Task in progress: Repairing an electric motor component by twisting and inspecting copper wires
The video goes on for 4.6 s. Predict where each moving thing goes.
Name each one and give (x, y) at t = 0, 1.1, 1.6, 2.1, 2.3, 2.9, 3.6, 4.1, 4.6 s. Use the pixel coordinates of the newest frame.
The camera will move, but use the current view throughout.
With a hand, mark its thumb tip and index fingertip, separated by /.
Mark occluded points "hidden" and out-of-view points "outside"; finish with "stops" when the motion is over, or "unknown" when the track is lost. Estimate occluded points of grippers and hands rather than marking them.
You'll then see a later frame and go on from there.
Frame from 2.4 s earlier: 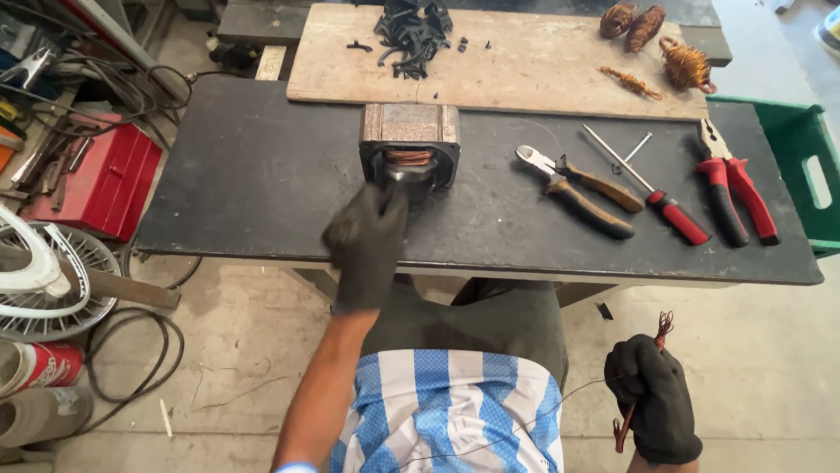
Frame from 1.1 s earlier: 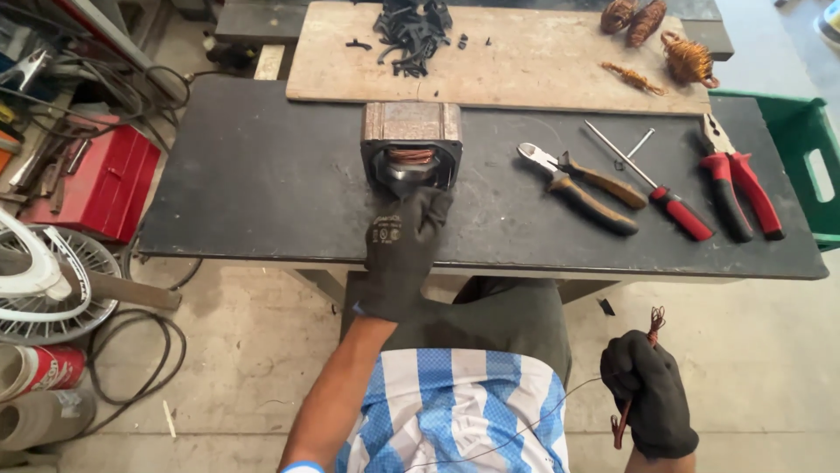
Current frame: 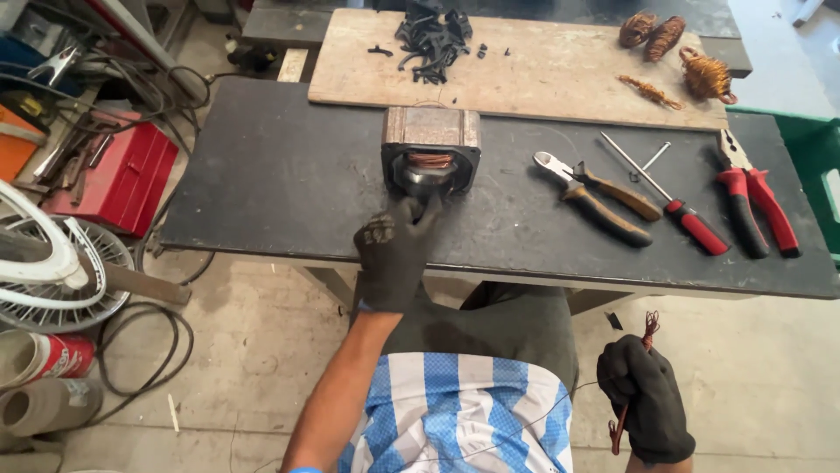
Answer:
twisted copper wire bundle: (634, 382) (641, 388) (647, 387) (653, 387) (649, 385) (649, 389) (632, 377) (569, 345) (510, 331)
left hand: (435, 196)/(423, 228) (323, 321)/(308, 297) (459, 189)/(451, 212) (424, 189)/(410, 223) (428, 193)/(418, 228) (396, 190)/(386, 225) (264, 366)/(253, 340) (549, 359)/(544, 311) (496, 325)/(507, 310)
right hand: (625, 342)/(628, 374) (636, 345)/(634, 377) (642, 347)/(639, 379) (646, 348)/(644, 380) (642, 349)/(642, 380) (642, 352)/(643, 381) (624, 334)/(631, 368) (556, 319)/(544, 348) (523, 343)/(508, 309)

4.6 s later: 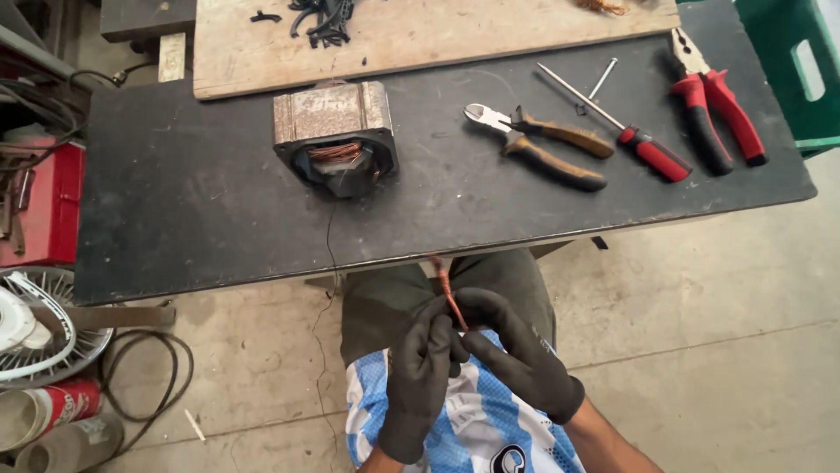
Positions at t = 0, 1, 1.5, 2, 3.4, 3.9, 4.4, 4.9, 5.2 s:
twisted copper wire bundle: (461, 322) (466, 376) (464, 379) (468, 380) (445, 383) (453, 379) (444, 387) (437, 390) (434, 384)
left hand: (445, 318)/(459, 294) (451, 376)/(456, 353) (448, 388)/(442, 389) (450, 383)/(446, 356) (411, 382)/(418, 365) (414, 374)/(418, 359) (414, 382)/(420, 367) (407, 377)/(413, 367) (401, 371)/(410, 362)
right hand: (471, 338)/(454, 299) (494, 388)/(489, 380) (489, 397)/(494, 386) (490, 395)/(479, 381) (502, 412)/(478, 414) (529, 421)/(498, 381) (511, 407)/(498, 385) (514, 414)/(484, 391) (493, 417)/(485, 397)

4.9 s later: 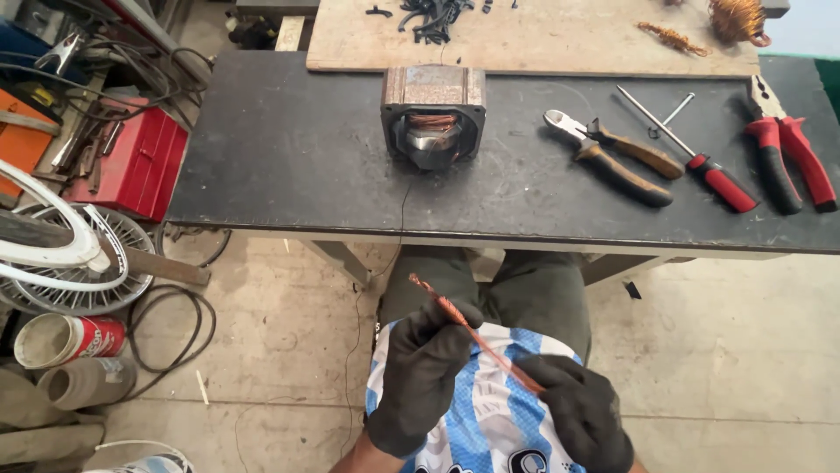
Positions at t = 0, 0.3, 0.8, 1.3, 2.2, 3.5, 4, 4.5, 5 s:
twisted copper wire bundle: (488, 349) (484, 347) (475, 346) (480, 348) (486, 346) (487, 337) (485, 334) (498, 333) (500, 353)
left hand: (466, 326)/(472, 320) (460, 321)/(468, 316) (442, 320)/(441, 313) (446, 328)/(449, 320) (455, 334)/(471, 319) (449, 312)/(465, 310) (453, 309)/(482, 303) (479, 320)/(493, 309) (487, 327)/(506, 330)
right hand: (559, 388)/(530, 365) (533, 394)/(527, 374) (542, 387)/(537, 373) (557, 380)/(553, 365) (574, 393)/(549, 416) (550, 404)/(537, 425) (536, 400)/(548, 445) (518, 362)/(495, 343) (521, 384)/(516, 402)

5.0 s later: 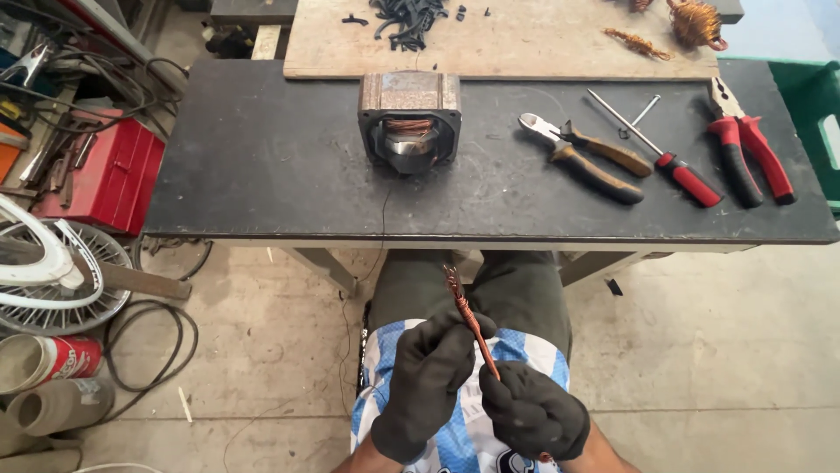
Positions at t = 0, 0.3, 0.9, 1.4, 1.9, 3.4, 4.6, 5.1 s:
twisted copper wire bundle: (486, 352) (495, 330) (495, 345) (499, 328) (487, 329) (487, 316) (488, 322) (481, 311)
left hand: (471, 327)/(490, 329) (478, 322)/(486, 310) (487, 330)/(501, 338) (490, 318)/(496, 306) (477, 318)/(486, 309) (480, 306)/(479, 290) (478, 310)/(481, 300) (477, 307)/(477, 292)
right hand: (506, 382)/(503, 400) (497, 341)/(487, 311) (513, 352)/(507, 378) (509, 336)/(491, 331) (493, 335)/(481, 325) (488, 326)/(477, 304) (492, 331)/(481, 314) (494, 336)/(480, 308)

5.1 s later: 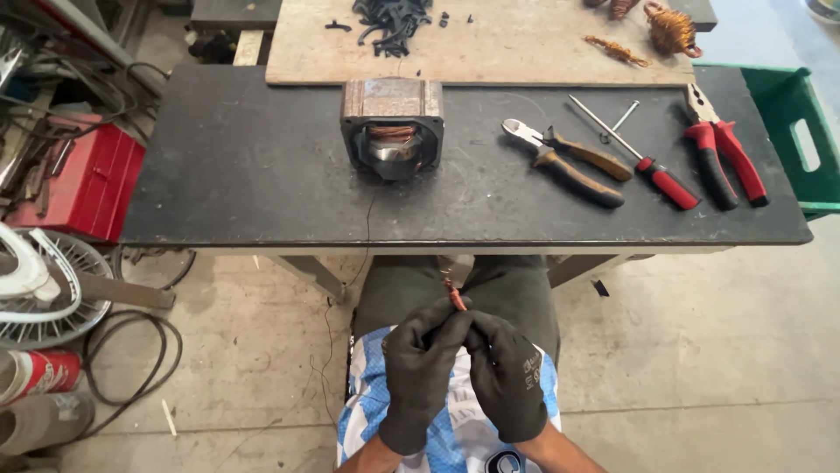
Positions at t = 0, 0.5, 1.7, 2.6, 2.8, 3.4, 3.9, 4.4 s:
twisted copper wire bundle: (467, 318) (477, 347) (475, 339) (466, 325) (473, 317) (466, 330) (470, 325) (475, 326)
left hand: (463, 314)/(463, 299) (471, 335)/(477, 327) (472, 327)/(479, 319) (459, 315)/(464, 304) (460, 310)/(465, 303) (445, 315)/(450, 308) (450, 316)/(457, 305) (462, 319)/(468, 308)
right hand: (481, 342)/(466, 316) (491, 359)/(500, 381) (485, 342)/(489, 374) (477, 329)/(467, 334) (482, 323)/(469, 311) (475, 341)/(470, 326) (476, 339)/(479, 316) (482, 336)/(477, 322)

